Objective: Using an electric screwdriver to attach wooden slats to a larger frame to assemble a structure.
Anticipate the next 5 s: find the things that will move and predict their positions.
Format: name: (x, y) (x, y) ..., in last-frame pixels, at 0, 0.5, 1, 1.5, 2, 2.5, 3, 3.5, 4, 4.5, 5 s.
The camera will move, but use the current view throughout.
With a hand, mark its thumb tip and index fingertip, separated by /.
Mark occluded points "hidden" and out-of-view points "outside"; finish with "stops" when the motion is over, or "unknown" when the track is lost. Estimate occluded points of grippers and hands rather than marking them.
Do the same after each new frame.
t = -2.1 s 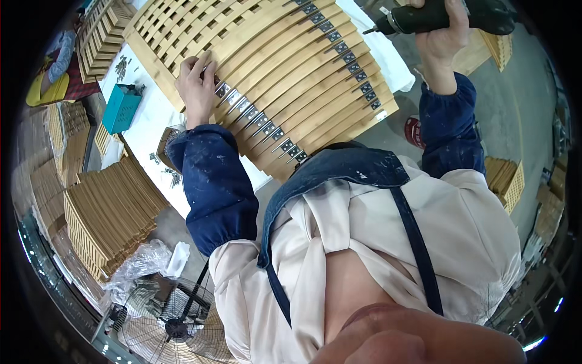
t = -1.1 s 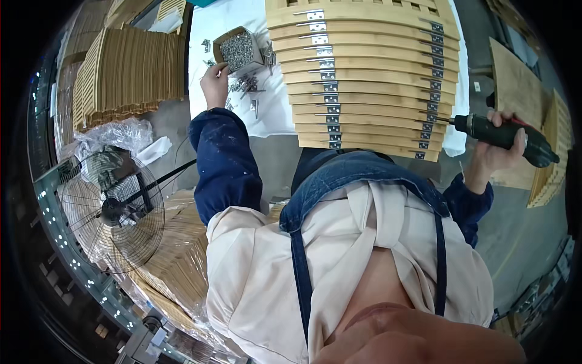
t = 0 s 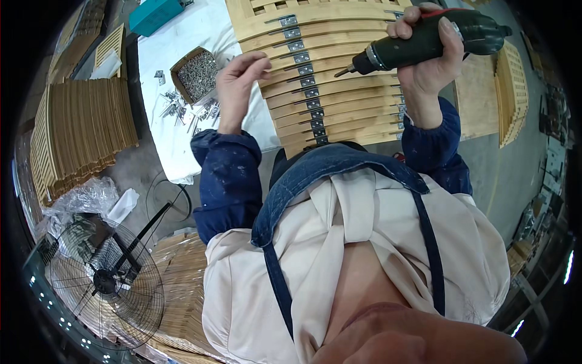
dark green electric screwdriver: (429, 41) (409, 16) (402, 17) (386, 8) (334, 5) (292, 9) (311, 3) outside outside (301, 4) (297, 5)
small metal screw: (268, 70) (303, 56) (304, 57) (299, 51) hidden hidden hidden hidden hidden hidden hidden
left hand: (262, 61)/(265, 55) (288, 62)/(293, 53) (293, 61)/(296, 53) (284, 56)/(291, 48) (274, 21)/(281, 13) (272, 26)/(281, 18) (261, 26)/(269, 5) (283, 28)/(285, 18) (285, 20)/(285, 17) (283, 25)/(284, 17) (277, 25)/(281, 17)
right hand: (452, 32)/(424, 5) outside (419, 1)/outside outside outside outside outside unknown

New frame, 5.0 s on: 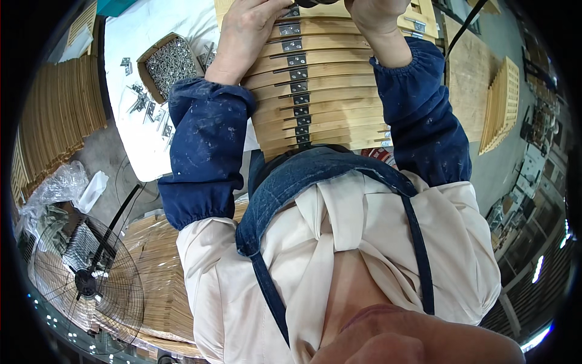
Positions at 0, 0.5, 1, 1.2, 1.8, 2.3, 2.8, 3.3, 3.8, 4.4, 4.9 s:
dark green electric screwdriver: (316, 3) outside (433, 8) (435, 10) (433, 12) (434, 17) hidden hidden hidden hidden hidden
left hand: (277, 12)/(284, 3) (288, 12)/(289, 4) (289, 13)/(295, 7) (285, 6)/outside (282, 13)/(288, 4) (284, 23)/(295, 11) (280, 3)/outside (280, 7)/outside (280, 9)/(286, 2) stops

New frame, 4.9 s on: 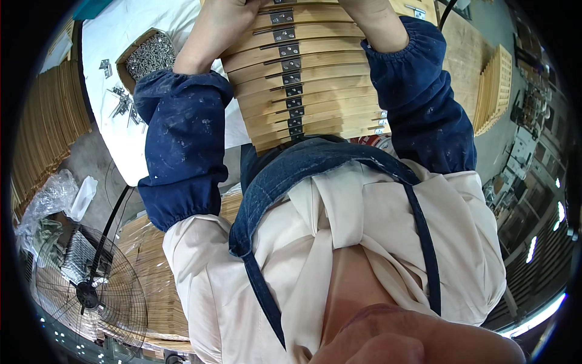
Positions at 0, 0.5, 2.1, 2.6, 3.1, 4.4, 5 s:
dark green electric screwdriver: hidden outside (424, 47) (416, 40) hidden hidden hidden
left hand: outside (252, 4)/outside unknown

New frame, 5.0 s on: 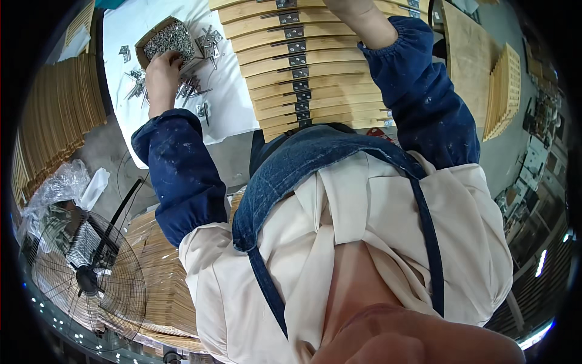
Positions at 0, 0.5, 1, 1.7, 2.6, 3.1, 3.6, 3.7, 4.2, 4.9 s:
dark green electric screwdriver: hidden (330, 6) (314, 5) hidden hidden hidden hidden hidden hidden (343, 25)
left hand: (176, 55)/(174, 50) (158, 49)/(157, 45) (261, 15)/(262, 5) (269, 11)/(278, 6) (277, 26)/(286, 25) (277, 25)/(287, 18) (173, 33)/(171, 26) (169, 56)/(167, 49) (160, 51)/(159, 45) (266, 34)/(276, 27)

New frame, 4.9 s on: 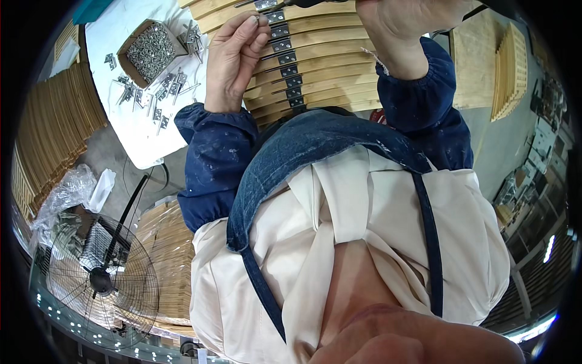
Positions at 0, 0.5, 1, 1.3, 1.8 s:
dark green electric screwdriver: (314, 3) (314, 5) (273, 9) hidden hidden
small metal screw: (260, 15) (275, 21) (263, 14) hidden hidden
left hand: (244, 23)/(254, 14) (258, 24)/(270, 13) (252, 20)/(255, 7) (263, 20)/(271, 7) (258, 26)/(261, 12)

